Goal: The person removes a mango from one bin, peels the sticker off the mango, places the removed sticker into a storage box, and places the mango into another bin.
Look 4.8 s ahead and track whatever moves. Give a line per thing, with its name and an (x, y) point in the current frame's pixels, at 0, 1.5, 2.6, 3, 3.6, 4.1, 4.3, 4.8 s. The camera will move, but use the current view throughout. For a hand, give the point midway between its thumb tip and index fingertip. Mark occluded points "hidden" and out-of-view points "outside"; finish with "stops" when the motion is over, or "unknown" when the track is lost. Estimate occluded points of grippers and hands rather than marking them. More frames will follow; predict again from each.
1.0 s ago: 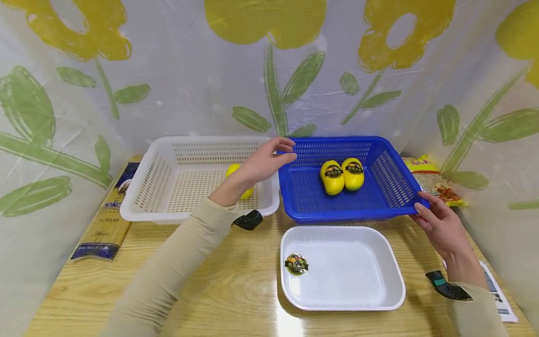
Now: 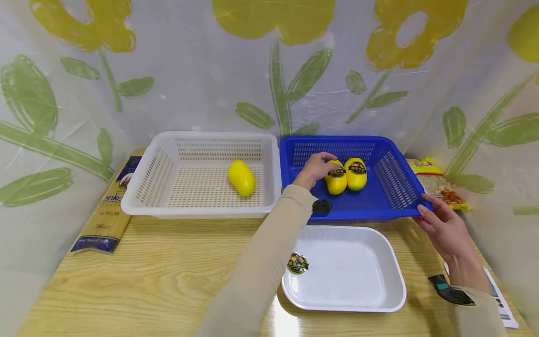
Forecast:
yellow mango: (335, 178) (336, 179) (329, 171) (329, 166) (302, 184) (267, 224) (253, 247) (239, 260)
round black and gold sticker: (336, 171) (337, 171) (333, 164) (331, 158) (302, 178) (265, 220) (251, 245) (241, 256)
left hand: (331, 163) (333, 174) (329, 167) (328, 163) (300, 183) (264, 225) (252, 248) (242, 259)

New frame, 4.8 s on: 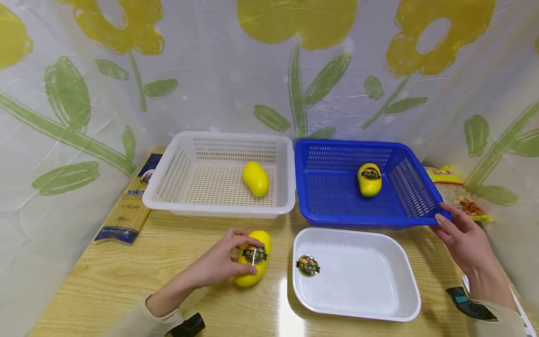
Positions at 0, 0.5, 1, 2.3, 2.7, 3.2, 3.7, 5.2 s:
left hand: (255, 257) (250, 248) stops
right hand: (428, 210) (428, 210) (428, 209) (279, 229) (253, 237) (248, 239) stops

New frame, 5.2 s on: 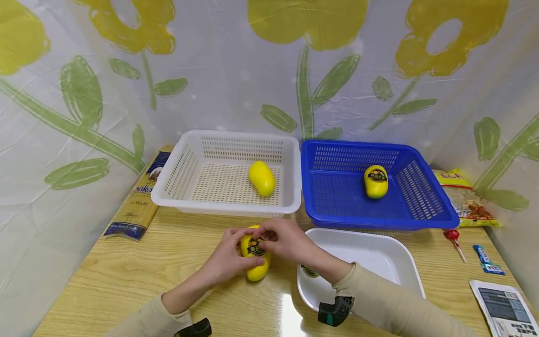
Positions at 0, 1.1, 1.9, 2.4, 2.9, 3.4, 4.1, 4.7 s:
round black and gold sticker: (256, 246) (341, 246) (348, 265) (342, 269) stops
right hand: (252, 241) (330, 240) (338, 260) (332, 263) (330, 263) (331, 265) (329, 265) (301, 229)

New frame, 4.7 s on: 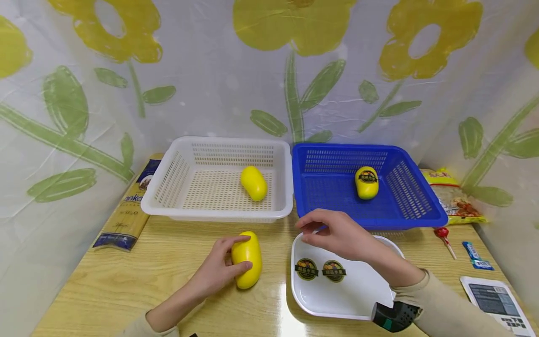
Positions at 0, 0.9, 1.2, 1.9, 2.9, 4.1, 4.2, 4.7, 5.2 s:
yellow mango: (247, 260) (245, 260) (245, 260) (239, 258) (240, 258) (287, 198) (282, 188) (245, 184) (229, 194)
left hand: (245, 249) (147, 193) (150, 194) stops
right hand: (293, 232) (252, 240) (242, 245) (225, 247) (224, 249) (280, 185) (273, 176) (235, 171) (218, 185)

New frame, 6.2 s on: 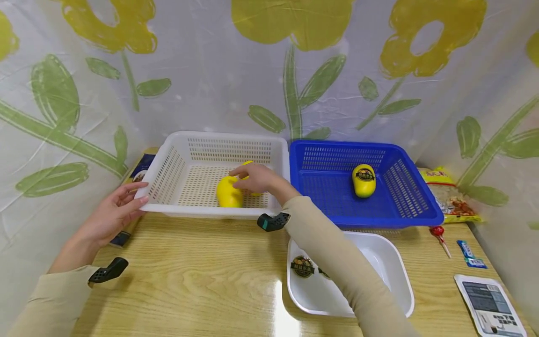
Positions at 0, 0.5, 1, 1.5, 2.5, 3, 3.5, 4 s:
left hand: (145, 192) (144, 193) (145, 192) (145, 193) (144, 190) (141, 184) (144, 161) (206, 142)
right hand: (227, 181) (270, 201) (345, 244) (416, 231) (423, 206) stops

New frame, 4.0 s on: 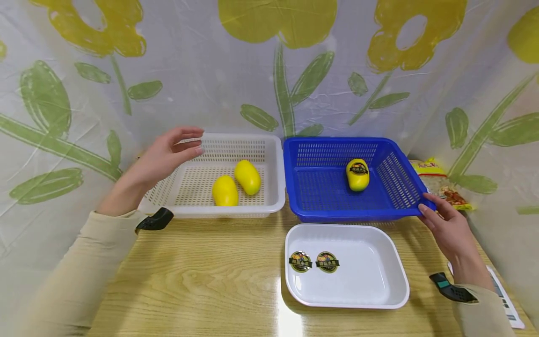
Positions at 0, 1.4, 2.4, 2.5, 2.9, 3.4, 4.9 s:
yellow mango with sticker: (358, 175) (358, 175) (358, 175) (358, 175) (358, 175) (359, 176) (348, 169)
left hand: (199, 142) (347, 163) (358, 167) (357, 167) (357, 168) (356, 171) (348, 165)

